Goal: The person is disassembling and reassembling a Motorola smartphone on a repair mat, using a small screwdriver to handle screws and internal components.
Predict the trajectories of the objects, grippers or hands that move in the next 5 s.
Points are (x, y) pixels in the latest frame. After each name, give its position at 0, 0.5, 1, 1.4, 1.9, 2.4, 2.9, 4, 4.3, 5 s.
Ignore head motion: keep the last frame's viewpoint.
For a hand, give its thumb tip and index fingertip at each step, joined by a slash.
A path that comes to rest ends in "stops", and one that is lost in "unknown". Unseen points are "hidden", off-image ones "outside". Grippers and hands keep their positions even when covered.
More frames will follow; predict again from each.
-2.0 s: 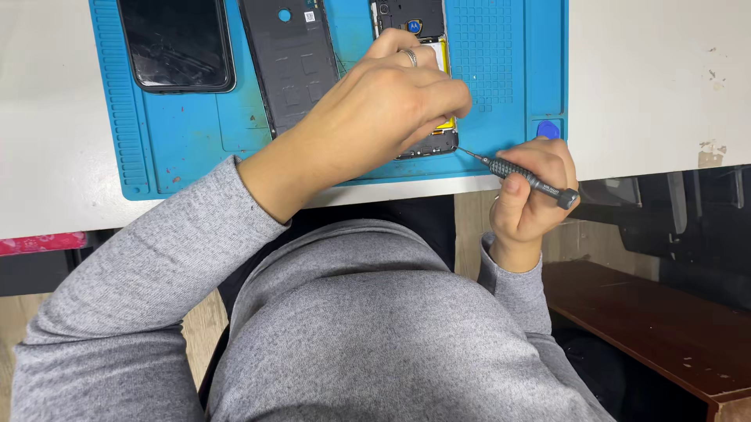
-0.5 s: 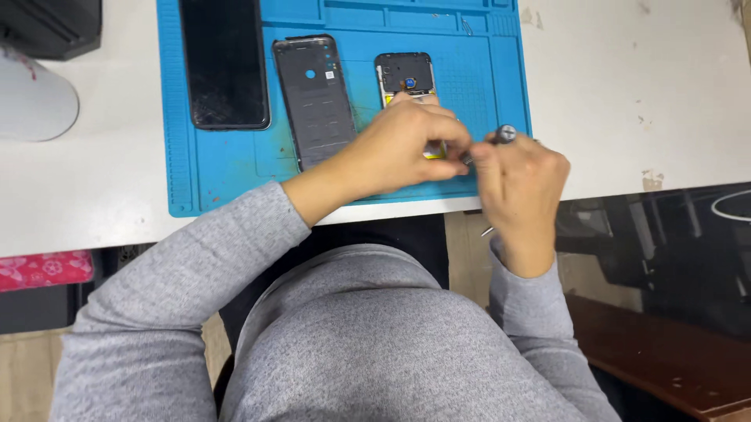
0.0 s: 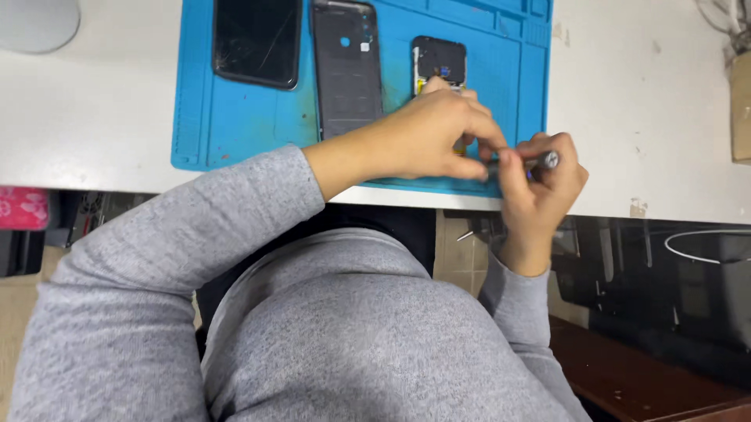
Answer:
gray precision screwdriver: (521, 162) (517, 156) (508, 165) (507, 158) (512, 162) (505, 152) (502, 151) (510, 162) (508, 164) (513, 178)
opened smartphone with exposed battery: (440, 91) (438, 94) (442, 96) (443, 90) (443, 94) (441, 92) (439, 91) (441, 91) (440, 92) (442, 115)
left hand: (485, 180)/(495, 162) (494, 174)/(491, 163) (484, 187)/(475, 171) (482, 176)/(478, 170) (482, 181)/(483, 167) (489, 172)/(472, 167) (486, 189)/(472, 163) (493, 174)/(481, 167) (490, 185)/(485, 172) (442, 144)/(435, 70)
right hand: (501, 146)/(517, 154) (516, 153)/(503, 148) (477, 155)/(510, 167) (485, 157)/(487, 150) (509, 158)/(496, 142) (484, 142)/(510, 182) (491, 149)/(486, 153) (489, 142)/(512, 172) (504, 167)/(488, 156) (482, 155)/(507, 189)

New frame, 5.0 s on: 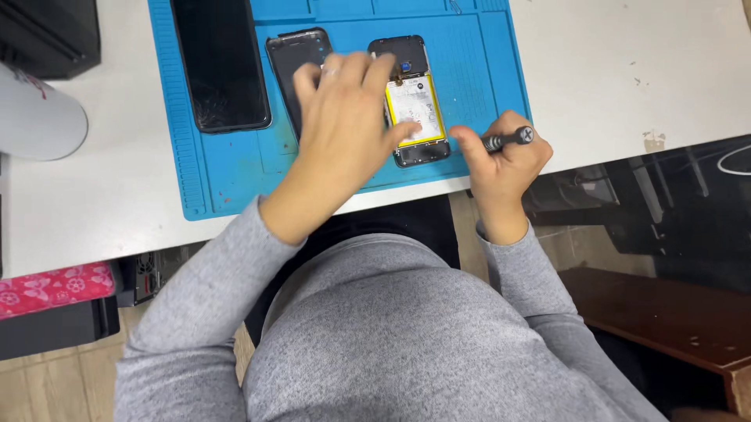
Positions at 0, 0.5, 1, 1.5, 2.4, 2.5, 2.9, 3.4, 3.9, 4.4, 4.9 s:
gray precision screwdriver: (495, 143) (469, 106) (476, 117) (486, 119) (549, 110) (554, 110) (592, 107) (597, 112) (619, 84) (601, 97) (600, 102)
opened smartphone with exposed battery: (410, 102) (405, 81) (403, 85) (402, 84) (415, 100) (420, 100) (432, 121) (435, 117) stops
left hand: (419, 129)/(389, 62) (462, 137)/(455, 128) (470, 147)/(448, 140) (472, 142)/(474, 136) (465, 158)/(423, 64) (448, 155)/(428, 66) (384, 159)/(445, 86) (411, 155)/(442, 66) (385, 136)/(399, 72) outside outside
right hand: (456, 129)/(494, 154) (478, 112)/(456, 92) (473, 114)/(480, 112) (461, 107)/(499, 124) (564, 103)/(566, 109) (567, 103)/(568, 109) (615, 108)/(607, 106) (624, 113)/(614, 111) (637, 79)/(630, 83) (623, 91)/(618, 96) (622, 96)/(617, 98)

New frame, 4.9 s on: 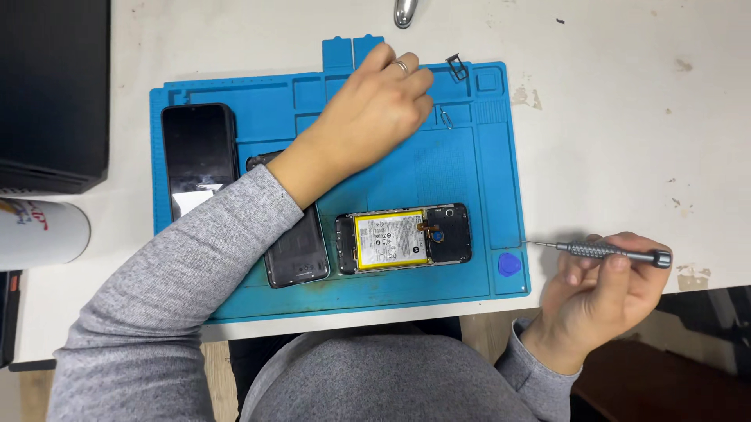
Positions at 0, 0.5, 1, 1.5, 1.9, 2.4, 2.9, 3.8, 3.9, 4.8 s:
left hand: (412, 92)/(400, 115) (426, 114)/(431, 109) (416, 182)/(416, 176) (431, 191)/(430, 190) (436, 203)/(429, 203) (437, 202)/(431, 206) (435, 208)/(432, 206) (429, 208)/(428, 211) (426, 207)/(425, 209) (403, 102)/(404, 106)

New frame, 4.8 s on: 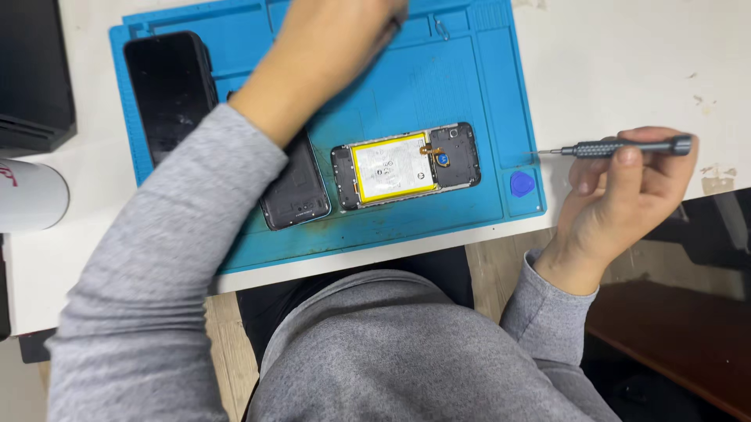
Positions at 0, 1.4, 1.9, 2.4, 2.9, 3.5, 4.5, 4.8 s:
left hand: (386, 21)/(389, 25) (436, 122)/(437, 126) (437, 125)/(440, 126) (429, 122)/(436, 127) (429, 130)/(435, 130) (431, 128)/(435, 128) (429, 118)/(428, 129) (437, 121)/(433, 124)

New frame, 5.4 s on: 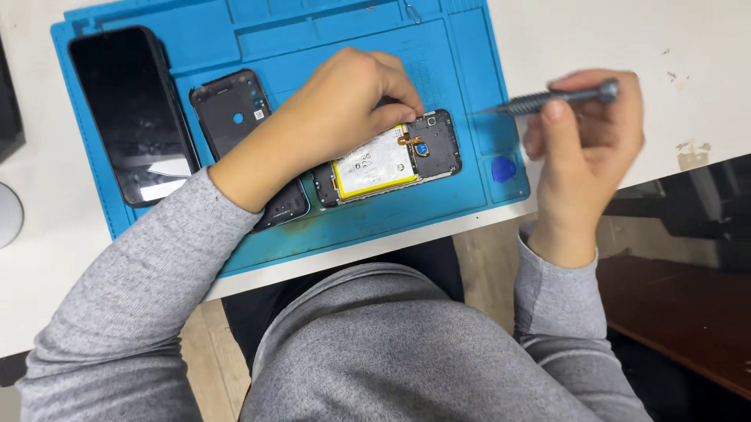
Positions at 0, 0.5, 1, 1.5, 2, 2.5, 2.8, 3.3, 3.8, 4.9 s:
gray precision screwdriver: (542, 102) (483, 87) (483, 89) (482, 92) (484, 93) (485, 97) stops
right hand: (553, 93)/(559, 93) (489, 77)/(496, 75) (491, 79)/(497, 78) (487, 81)/(493, 80) (489, 83)/(496, 83) stops

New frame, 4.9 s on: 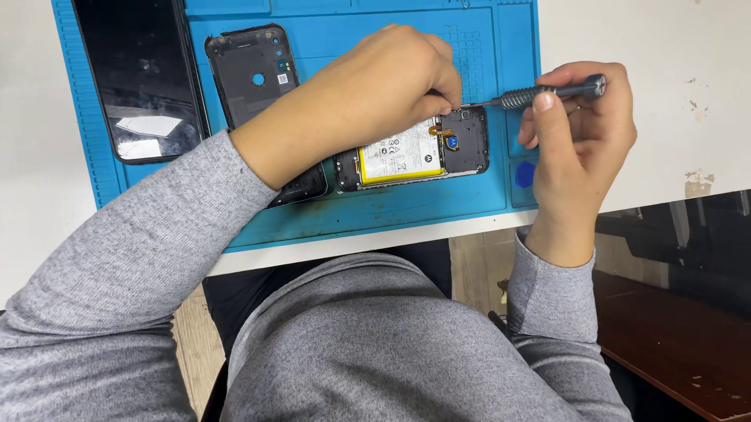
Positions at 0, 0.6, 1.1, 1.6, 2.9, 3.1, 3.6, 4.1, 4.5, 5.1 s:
left hand: (438, 103)/(445, 114) (438, 103)/(445, 113) (437, 103)/(445, 114) (438, 105)/(445, 113) (433, 102)/(450, 102) (434, 100)/(450, 103) (422, 99)/(438, 97) (423, 99)/(434, 105) (420, 99)/(431, 108) (423, 88)/(437, 104)

